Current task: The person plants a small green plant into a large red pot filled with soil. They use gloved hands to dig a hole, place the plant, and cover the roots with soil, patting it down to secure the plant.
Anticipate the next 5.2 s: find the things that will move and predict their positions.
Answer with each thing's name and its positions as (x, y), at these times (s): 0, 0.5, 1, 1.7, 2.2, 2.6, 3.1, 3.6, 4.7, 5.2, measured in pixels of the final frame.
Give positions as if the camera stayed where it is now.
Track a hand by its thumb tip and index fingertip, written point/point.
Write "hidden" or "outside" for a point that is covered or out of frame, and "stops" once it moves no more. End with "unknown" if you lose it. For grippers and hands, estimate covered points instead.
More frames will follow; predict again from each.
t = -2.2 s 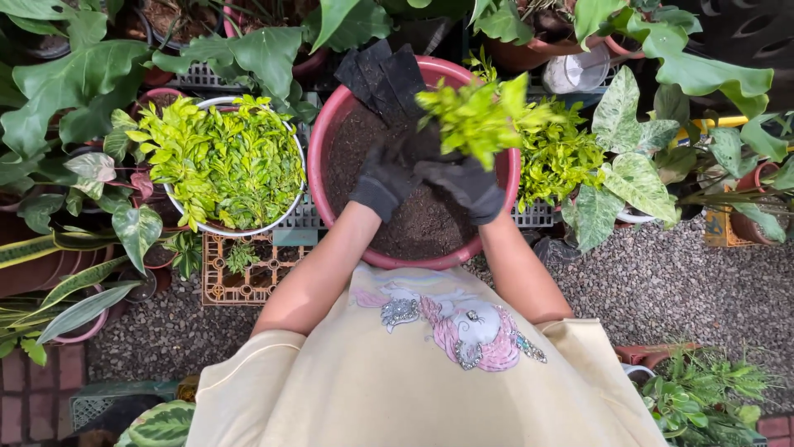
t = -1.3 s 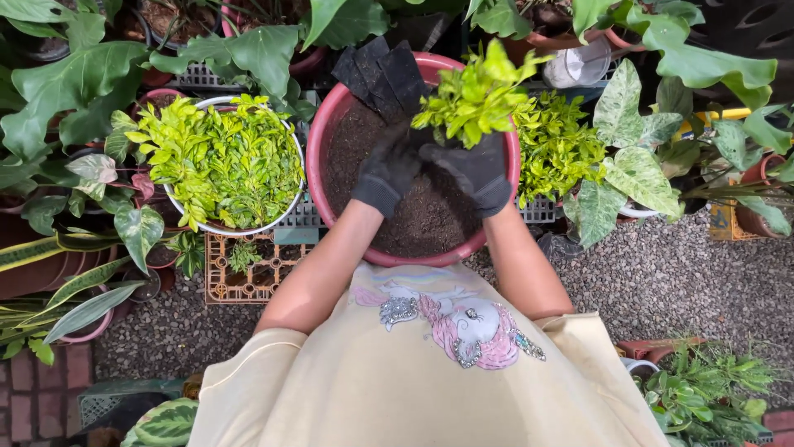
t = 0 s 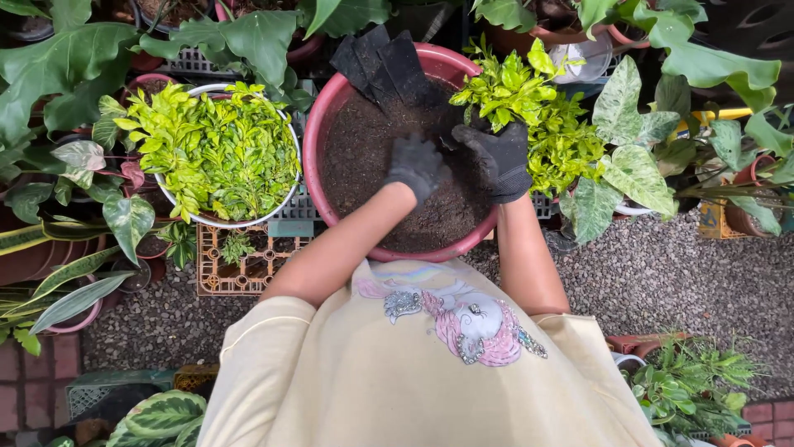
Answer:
small green plant in a black nursery bag: (496, 102) (463, 113) (427, 136) (437, 131) (437, 137) (438, 139) (427, 125) (428, 129) (435, 138) (435, 139)
left hand: (444, 169)/(431, 165) (382, 162)/(379, 151) (418, 169)/(408, 125) (423, 148)/(420, 124) (425, 152)/(421, 126) (436, 166)/(430, 115) (440, 134)/(439, 123) (428, 138)/(431, 125) (411, 153)/(410, 114) (414, 153)/(410, 131)
right hand: (460, 134)/(465, 118) (432, 149)/(449, 109) (415, 172)/(420, 136) (435, 152)/(428, 136) (426, 153)/(424, 139) (447, 163)/(450, 154) (467, 141)/(457, 125) (444, 159)/(449, 130) (432, 178)/(447, 135) (415, 172)/(436, 137)

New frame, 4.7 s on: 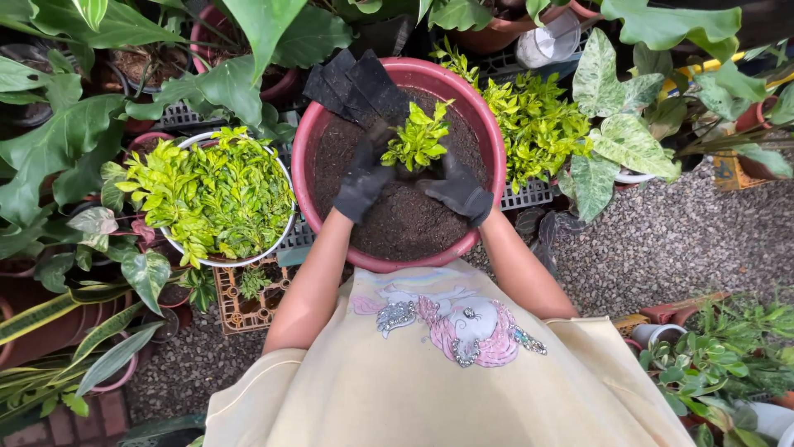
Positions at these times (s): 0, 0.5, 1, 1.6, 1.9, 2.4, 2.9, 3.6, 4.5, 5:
small green plant in a black nursery bag: (416, 145) (418, 146) (414, 147) (409, 133) (408, 117) (431, 116) (419, 106) (415, 130) (393, 130) (397, 136)
left hand: (396, 163)/(389, 127) (399, 163)/(391, 142) (397, 161)/(386, 144) (369, 128)/(390, 127) (376, 120)/(398, 111) (357, 114)/(399, 118) (385, 118)/(402, 103) (418, 167)/(415, 122) (412, 139)/(413, 132) (409, 147)/(407, 136)
right hand: (418, 185)/(427, 140) (403, 181)/(419, 144) (400, 182)/(416, 148) (404, 176)/(406, 122) (387, 155)/(418, 104) (407, 160)/(420, 111) (399, 148)/(436, 101) (419, 182)/(411, 148) (415, 158)/(407, 136) (408, 154)/(403, 130)

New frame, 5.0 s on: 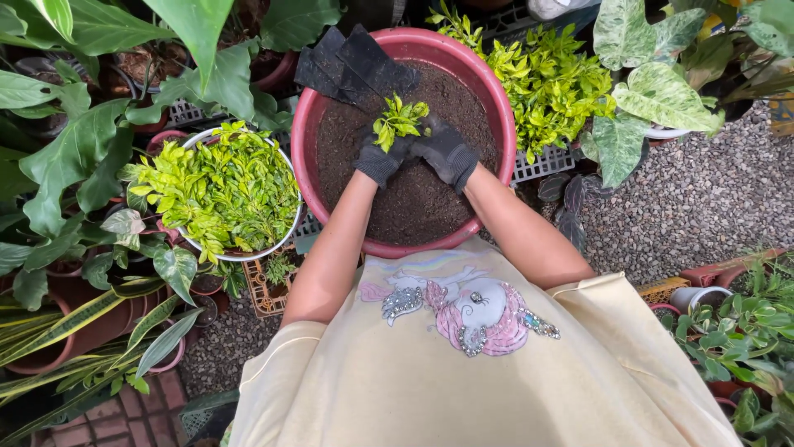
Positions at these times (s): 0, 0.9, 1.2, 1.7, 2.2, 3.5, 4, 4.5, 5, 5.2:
small green plant in a black nursery bag: (399, 127) (396, 130) (401, 131) (398, 138) (405, 140) (398, 138) (400, 141) (400, 145) stops
left hand: (415, 136)/(413, 123) (413, 133)/(413, 121) (415, 141)/(411, 111) (386, 150)/(379, 135) (385, 126)/(395, 129) (391, 132)/(386, 129) (394, 132)/(390, 127) (392, 138)/(392, 133) (391, 148)/(387, 140) (397, 164)/(391, 144)
right hand: (409, 148)/(403, 122) (419, 139)/(411, 128) (418, 133)/(410, 123) (420, 149)/(412, 125) (415, 149)/(419, 138) (393, 173)/(410, 124) (394, 168)/(410, 125) (396, 167)/(412, 124) (391, 176)/(403, 137) (391, 174)/(405, 136)

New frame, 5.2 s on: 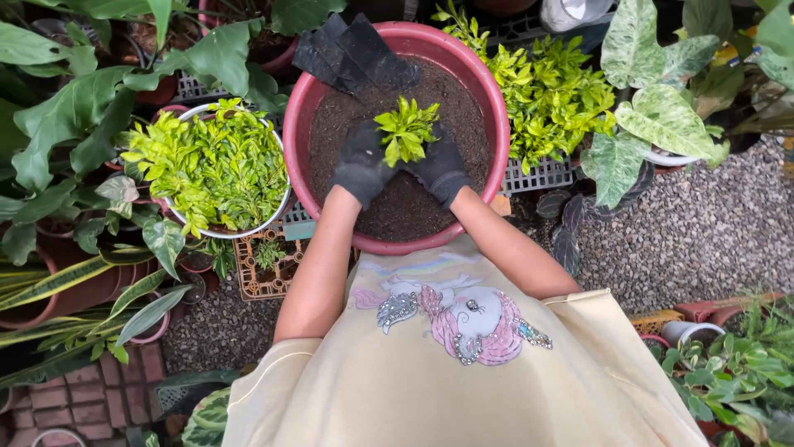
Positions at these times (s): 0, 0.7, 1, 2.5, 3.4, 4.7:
small green plant in a black nursery bag: (406, 134) (409, 134) (423, 139) (557, 168) (573, 179) (574, 171)
left hand: (404, 150)/(400, 128) (423, 142)/(399, 94) (402, 159)/(380, 102) (422, 166)/(415, 132) (542, 206)/(558, 186) (568, 194)/(570, 179)
right hand: (397, 160)/(414, 122) (397, 153)/(403, 121) (401, 162)/(407, 127) (530, 180)/(539, 165) (524, 198)/(544, 184) (540, 199)/(583, 182)

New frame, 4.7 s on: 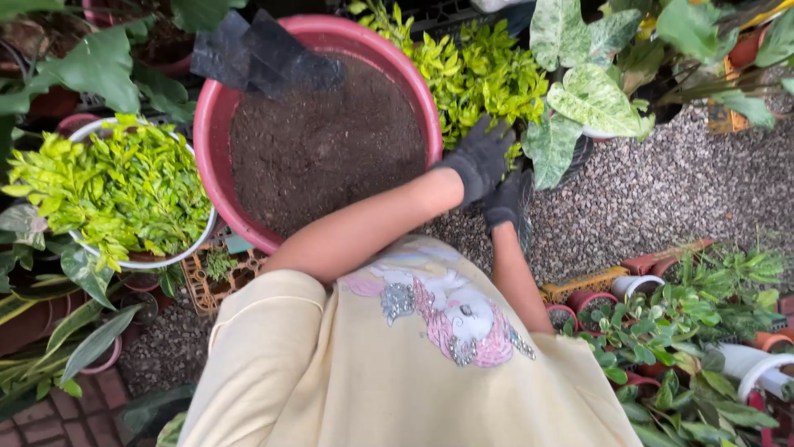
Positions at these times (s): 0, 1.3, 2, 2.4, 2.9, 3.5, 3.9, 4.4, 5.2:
small green plant in a black nursery bag: (501, 151) (474, 111) (493, 141) stops
single black nursery bag: hidden hidden hidden hidden hidden (307, 33) (317, 46) (309, 75) (318, 99)
left hand: (501, 173)/(503, 156) (297, 145)/(294, 119) (305, 132)/(305, 106) (285, 144)/(291, 123) (338, 181)/(333, 147) (309, 113)/(290, 88) (337, 138)/(336, 118) (288, 68)/(297, 54) (312, 97)/(308, 78)
right hand: (481, 175)/(521, 154) (466, 133)/(467, 127) (468, 149)/(499, 129) (445, 129)/(447, 107) (380, 158)/(352, 132) (350, 107)/(341, 89) (337, 61)/(347, 46) (331, 81)/(325, 75) (340, 81)/(341, 67)

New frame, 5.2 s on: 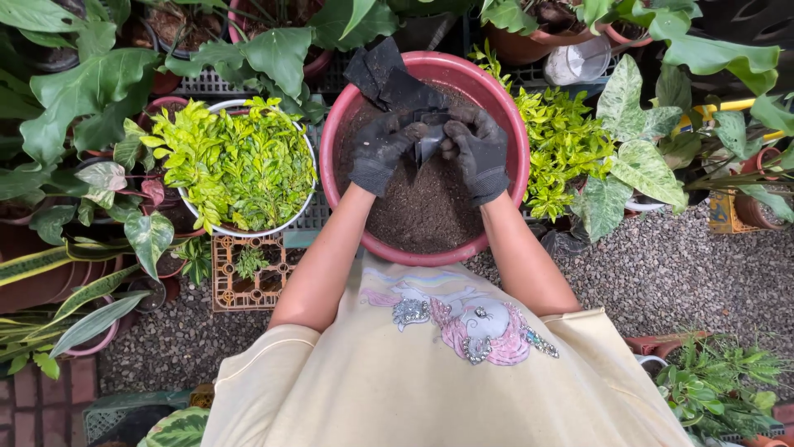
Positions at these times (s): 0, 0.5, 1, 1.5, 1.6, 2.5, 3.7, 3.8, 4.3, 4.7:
stack of flat black nursery bags: (386, 79) (418, 75) (408, 78) stops
single black nursery bag: (426, 134) (498, 117) (467, 132) (435, 127) hidden hidden (435, 143) (438, 146) (420, 137) (494, 143)
left hand: (421, 131)/(418, 117) (398, 64)/(393, 44) (392, 62)/(360, 32) (368, 119)/(352, 119) (355, 115)/(338, 116) (356, 133)/(351, 125) (420, 140)/(411, 133) (431, 148)/(423, 142) (389, 130)/(376, 128) (382, 79)/(376, 69)
right hand: (449, 124)/(451, 114) (521, 115)/(526, 108) (484, 122)/(484, 114) (437, 145)/(428, 125) (435, 160)/(421, 141) (374, 197)/(378, 180) (445, 162)/(460, 159) (446, 157)/(457, 147) (460, 147)/(467, 140) (515, 140)/(521, 143)

